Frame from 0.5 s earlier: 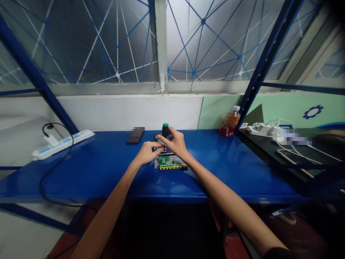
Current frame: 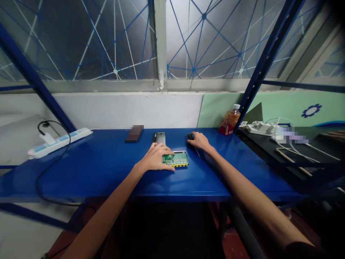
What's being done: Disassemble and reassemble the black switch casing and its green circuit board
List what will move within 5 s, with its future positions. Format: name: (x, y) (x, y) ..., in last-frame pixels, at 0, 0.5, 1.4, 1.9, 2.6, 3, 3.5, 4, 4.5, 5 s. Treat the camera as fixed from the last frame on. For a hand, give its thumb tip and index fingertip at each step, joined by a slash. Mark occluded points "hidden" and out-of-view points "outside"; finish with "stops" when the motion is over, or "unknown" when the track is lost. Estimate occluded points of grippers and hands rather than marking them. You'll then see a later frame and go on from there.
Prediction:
black switch base with green circuit board: (175, 160) (166, 138) (172, 131) (164, 140) (162, 142) stops
left hand: (175, 170)/(175, 155) (165, 136)/(166, 134) (164, 127)/(163, 126) (154, 135)/(155, 131) (157, 139)/(159, 134) (158, 139)/(159, 134) (155, 139)/(159, 135) stops
right hand: (188, 140)/(191, 137) (184, 137)/(190, 133) (175, 126)/(178, 136) (166, 134)/(171, 142) (162, 136)/(166, 142) (161, 136)/(167, 144) (163, 138)/(167, 144) (169, 134)/(171, 136) (160, 158)/(161, 139) (159, 153)/(161, 143)

